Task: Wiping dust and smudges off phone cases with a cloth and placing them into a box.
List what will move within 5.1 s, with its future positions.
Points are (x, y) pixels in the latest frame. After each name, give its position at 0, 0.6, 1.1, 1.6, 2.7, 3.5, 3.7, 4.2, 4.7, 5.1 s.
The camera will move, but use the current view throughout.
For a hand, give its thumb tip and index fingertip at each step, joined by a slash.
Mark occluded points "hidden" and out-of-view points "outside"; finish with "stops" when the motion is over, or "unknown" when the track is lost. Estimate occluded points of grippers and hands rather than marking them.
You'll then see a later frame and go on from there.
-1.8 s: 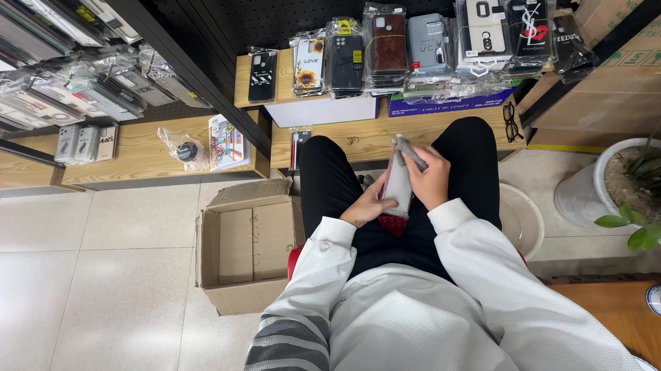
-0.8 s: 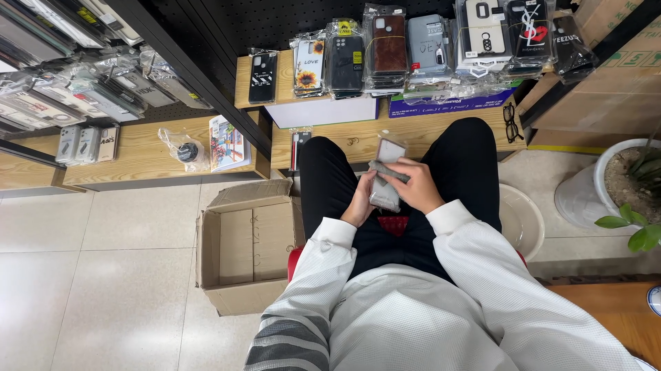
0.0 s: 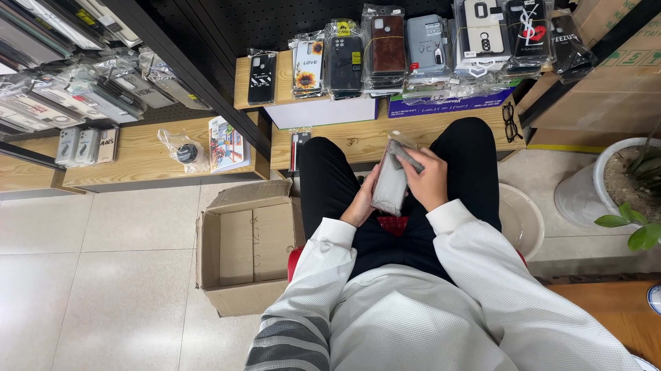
pink phone case in plastic sleeve: (391, 179) (379, 167) (369, 163) (387, 172) (362, 161) (395, 182) (392, 179) (385, 174) (375, 164) (384, 172)
grey cloth: (405, 158) (391, 170) (386, 176) (411, 156) (393, 172) (412, 153) (412, 153) (393, 170) (380, 184) (390, 172)
left hand: (378, 163)/(386, 158) (363, 153)/(378, 150) (358, 156)/(358, 145) (381, 169)/(378, 152) (347, 160)/(361, 156) (397, 179)/(398, 160) (387, 166)/(398, 159) (356, 160)/(381, 155) (341, 160)/(367, 153) (353, 162)/(379, 157)
right hand: (399, 156)/(399, 147) (386, 171)/(382, 161) (380, 176)/(375, 168) (402, 151)/(402, 146) (381, 171)/(379, 164) (404, 150)/(404, 145) (402, 150)/(403, 144) (386, 168)/(383, 159) (373, 183)/(366, 174) (383, 173)/(378, 163)

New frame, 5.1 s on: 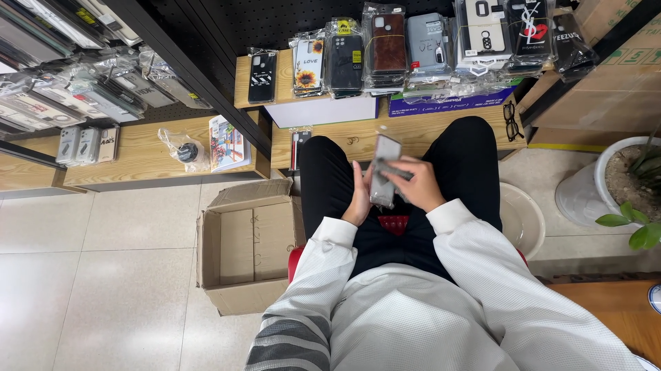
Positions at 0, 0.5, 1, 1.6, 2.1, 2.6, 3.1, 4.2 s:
pink phone case in plastic sleeve: (384, 171) (388, 176) (377, 164) (383, 166) (396, 180) (367, 162) (377, 165) (388, 174)
grey cloth: (390, 171) (402, 160) (383, 179) (380, 184) (414, 153) (393, 172) (403, 164) (403, 162)
left hand: (354, 162)/(379, 156) (363, 160)/(387, 156) (351, 158)/(371, 148) (355, 155)/(377, 154) (401, 193)/(403, 158) (369, 175)/(355, 143) (372, 179)/(363, 149) (383, 185)/(382, 152)
right hand: (383, 172)/(379, 162) (395, 159)/(393, 150) (380, 178)/(373, 169) (376, 182)/(370, 172) (405, 150)/(407, 142) (383, 169)/(380, 160) (391, 161)/(391, 155) (395, 159)/(395, 150)

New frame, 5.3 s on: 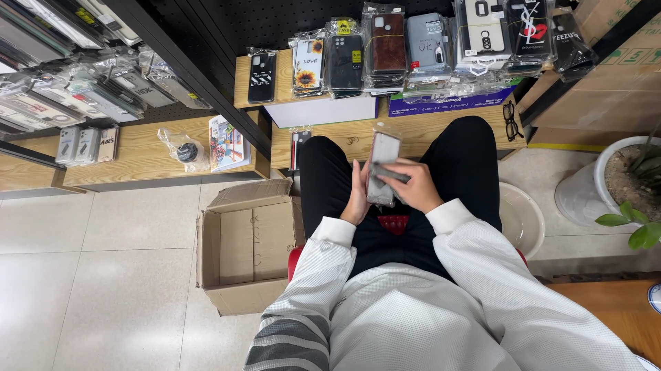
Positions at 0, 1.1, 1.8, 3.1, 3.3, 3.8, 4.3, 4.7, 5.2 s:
pink phone case in plastic sleeve: (383, 166) (387, 179) (394, 183) (395, 181) (391, 173) (376, 165) (360, 159) (384, 168) (386, 164)
grey cloth: (389, 174) (396, 166) (412, 153) (412, 152) (414, 154) (406, 160) (392, 170) (417, 151) (407, 158)
left hand: (356, 157)/(377, 147) (364, 160)/(390, 159) (398, 172)/(405, 161) (393, 182)/(395, 160) (386, 174)/(385, 152) (369, 168)/(362, 152) (354, 163)/(345, 151) (375, 172)/(371, 155) (378, 172)/(370, 153)
right hand: (378, 173)/(374, 163) (387, 165)/(385, 155) (404, 151)/(405, 142) (403, 149)/(404, 141) (406, 150)/(407, 143) (396, 155)/(395, 148) (380, 167)/(379, 160) (408, 146)/(409, 142) (394, 153)/(396, 149)

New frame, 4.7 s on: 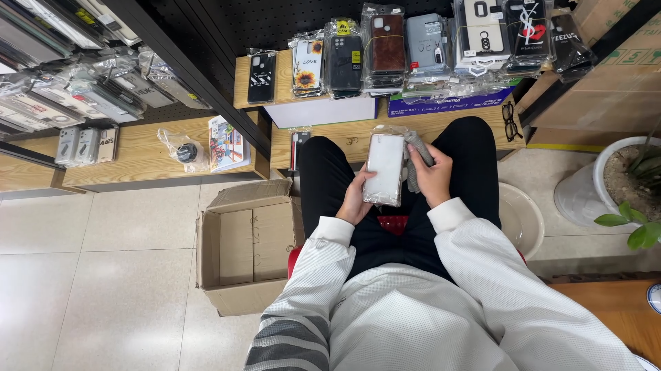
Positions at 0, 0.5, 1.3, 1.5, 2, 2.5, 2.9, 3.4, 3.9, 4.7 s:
grey cloth: (417, 153) (407, 159) (410, 157) (404, 161) (400, 163) (402, 163) (396, 165) (407, 159) (409, 156) (402, 163)
left hand: (375, 173)/(371, 156) (379, 173)/(371, 154) (386, 167)/(397, 170) (386, 166)/(395, 169) (380, 165)/(389, 163) (380, 165)/(393, 163) (378, 173)/(382, 158) (384, 180)/(389, 159) (387, 184)/(393, 160) (360, 171)/(372, 163)
right hand: (409, 147)/(410, 143) (395, 154)/(396, 150) (402, 153)/(402, 146) (394, 158)/(393, 152) (392, 161)/(390, 152) (393, 162)/(392, 152) (390, 163)/(387, 153) (399, 155)/(397, 147) (400, 153)/(400, 144) (394, 159)/(393, 151)

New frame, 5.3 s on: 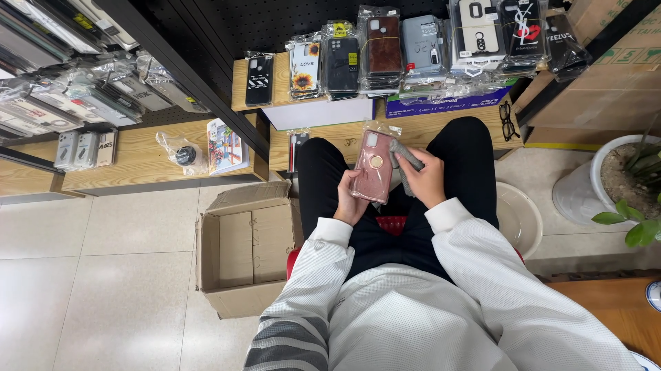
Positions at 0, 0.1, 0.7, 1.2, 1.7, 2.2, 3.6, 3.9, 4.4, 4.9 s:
pink phone case in plastic sleeve: (374, 166) (367, 163) (362, 161) (375, 165) (373, 165) (377, 168) (371, 164) (360, 159) (366, 162) (349, 146)
grey cloth: (406, 160) (398, 164) (392, 170) (407, 157) (405, 158) (404, 159) (375, 187) (378, 181) (396, 165) (421, 149)
left hand: (358, 172)/(370, 167) (352, 169)/(366, 163) (347, 168)/(358, 164) (357, 169)/(370, 168) (357, 169)/(370, 167) (368, 166)/(381, 158) (344, 157)/(369, 154) (353, 163)/(364, 156) (350, 169)/(363, 162) (333, 155)/(343, 154)
right hand: (396, 154)/(396, 149) (387, 162)/(387, 156) (383, 169)/(382, 161) (397, 154)/(396, 149) (394, 157)/(396, 151) (395, 156)/(395, 149) (365, 187)/(358, 178) (372, 182)/(366, 173) (387, 165)/(385, 158) (413, 142)/(414, 139)

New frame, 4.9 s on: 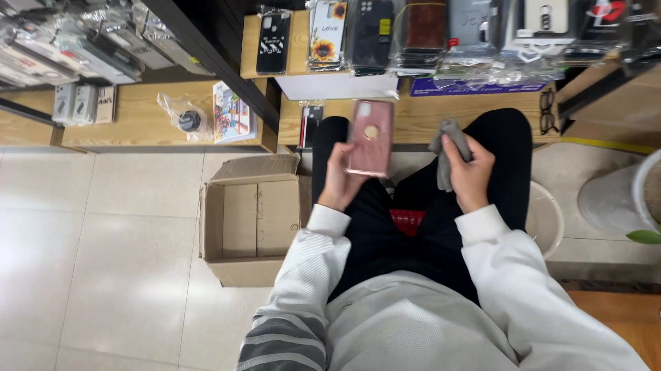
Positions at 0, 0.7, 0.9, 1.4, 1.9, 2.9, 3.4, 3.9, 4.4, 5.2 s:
pink phone case in plastic sleeve: (371, 137) (294, 141) (308, 132) (311, 131) (307, 127) stops
grey cloth: (451, 147) (414, 158) (416, 159) (415, 161) (413, 160) (408, 157) (405, 176) (399, 181) (418, 167) (394, 186)
black Supreme phone case in plastic sleeve: (273, 42) (273, 42) (273, 42) (273, 42) (274, 44) (338, 124) (391, 158) (382, 157) (392, 162) (381, 157)
left hand: (351, 145)/(362, 144) (291, 148)/(286, 145) (304, 133)/(300, 134) (303, 133)/(299, 135) (258, 77)/(278, 86) (344, 139)/(335, 125) (390, 166)/(385, 147) (379, 162)/(371, 146) (393, 163)/(383, 148) (356, 152)/(372, 151)
right hand: (444, 138)/(445, 134) (406, 152)/(407, 151) (408, 157)/(408, 148) (408, 161)/(409, 151) (406, 158)/(407, 148) (401, 155)/(403, 151) (399, 174)/(394, 165) (396, 179)/(391, 170) (408, 164)/(411, 155) (388, 184)/(383, 175)

